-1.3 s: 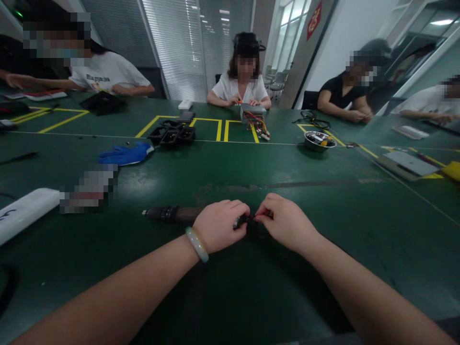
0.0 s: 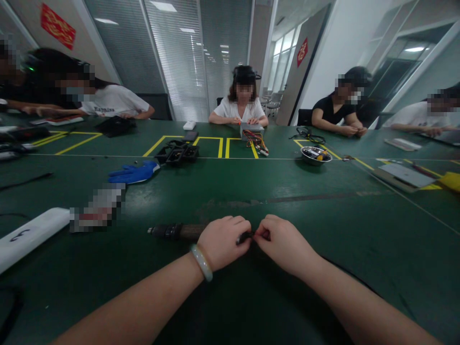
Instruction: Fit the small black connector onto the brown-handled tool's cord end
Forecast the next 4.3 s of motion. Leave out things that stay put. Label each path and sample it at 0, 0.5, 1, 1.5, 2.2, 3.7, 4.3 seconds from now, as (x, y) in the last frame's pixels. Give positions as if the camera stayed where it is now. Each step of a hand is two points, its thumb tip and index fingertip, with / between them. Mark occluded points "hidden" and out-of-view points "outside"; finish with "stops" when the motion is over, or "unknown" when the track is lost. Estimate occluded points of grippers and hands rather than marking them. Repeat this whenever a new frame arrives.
left hand: (249, 241)/(248, 236) (250, 240)/(249, 235) (250, 241)/(248, 235) (249, 240)/(247, 237) (249, 239)/(248, 234) (258, 301)/(271, 316) (259, 303)/(272, 315)
right hand: (261, 235)/(260, 240) (261, 234)/(261, 237) (262, 236)/(262, 239) (260, 238)/(260, 243) (258, 231)/(258, 233) (255, 230)/(250, 231) (252, 228)/(248, 231)

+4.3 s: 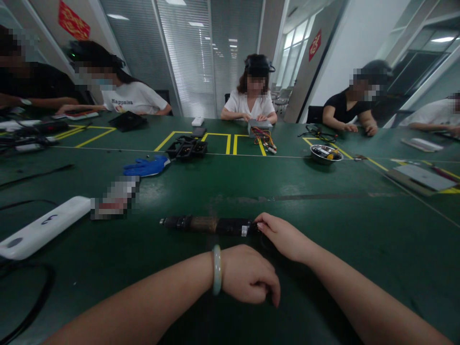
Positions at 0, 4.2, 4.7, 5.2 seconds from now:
brown-handled electric screwdriver: (208, 225) hidden hidden (392, 214)

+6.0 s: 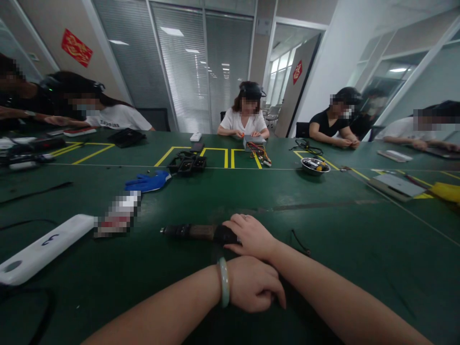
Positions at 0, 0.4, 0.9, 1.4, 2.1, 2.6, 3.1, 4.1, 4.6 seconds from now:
small black connector with cord: (293, 233) (287, 237) (280, 242) (275, 204) (266, 226) (264, 238) (263, 239) (259, 237) (258, 234)
left hand: (271, 301)/(286, 309) (272, 300)/(287, 308) (254, 245)/(254, 232) (251, 245)/(251, 237) (254, 241)/(253, 237) (255, 242)/(254, 237) (254, 241)/(252, 238) (255, 241)/(253, 238) (252, 241)/(257, 227)
right hand: (226, 249)/(223, 223) (281, 215)/(289, 209) (287, 245)/(289, 246) (280, 206)/(279, 208) (271, 226)/(270, 227) (266, 239)/(267, 241) (265, 239)/(266, 240) (259, 237)/(261, 238) (258, 237)/(255, 236)

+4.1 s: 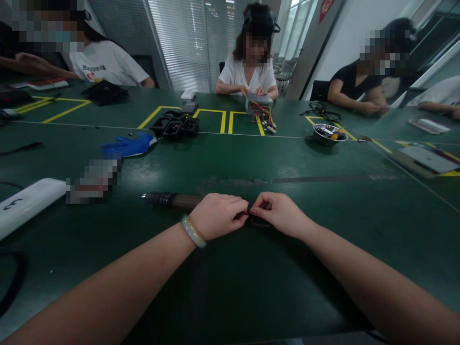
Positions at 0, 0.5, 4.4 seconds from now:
left hand: (246, 216)/(244, 212) (241, 216)/(249, 201) (256, 297)/(275, 308)

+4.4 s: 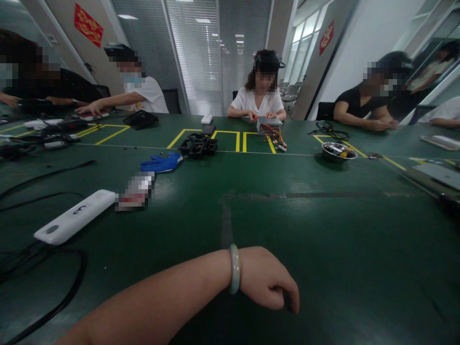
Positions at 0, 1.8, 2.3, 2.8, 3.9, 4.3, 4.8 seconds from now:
brown-handled electric screwdriver: hidden hidden hidden (436, 221) (223, 213) (224, 210) (220, 211)
small black connector with cord: hidden hidden hidden hidden hidden (307, 226) (292, 198)
left hand: (282, 301)/(299, 314) (281, 300)/(301, 313) (282, 297)/(303, 311) (284, 295)/(304, 311) (268, 232)/(268, 201) (267, 224)/(274, 213) (264, 222)/(268, 217)

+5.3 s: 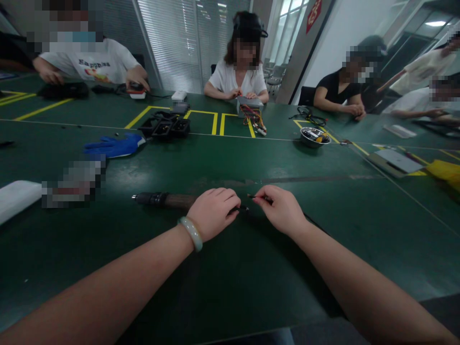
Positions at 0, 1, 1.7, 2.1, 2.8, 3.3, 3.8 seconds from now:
small black connector with cord: (254, 197) (244, 210) (243, 208) stops
right hand: (257, 199)/(258, 201) (248, 211)/(251, 215) (246, 208)/(249, 212) (245, 209)/(247, 214) (244, 208)/(247, 213) (244, 210)/(246, 210) (242, 209)/(239, 206)

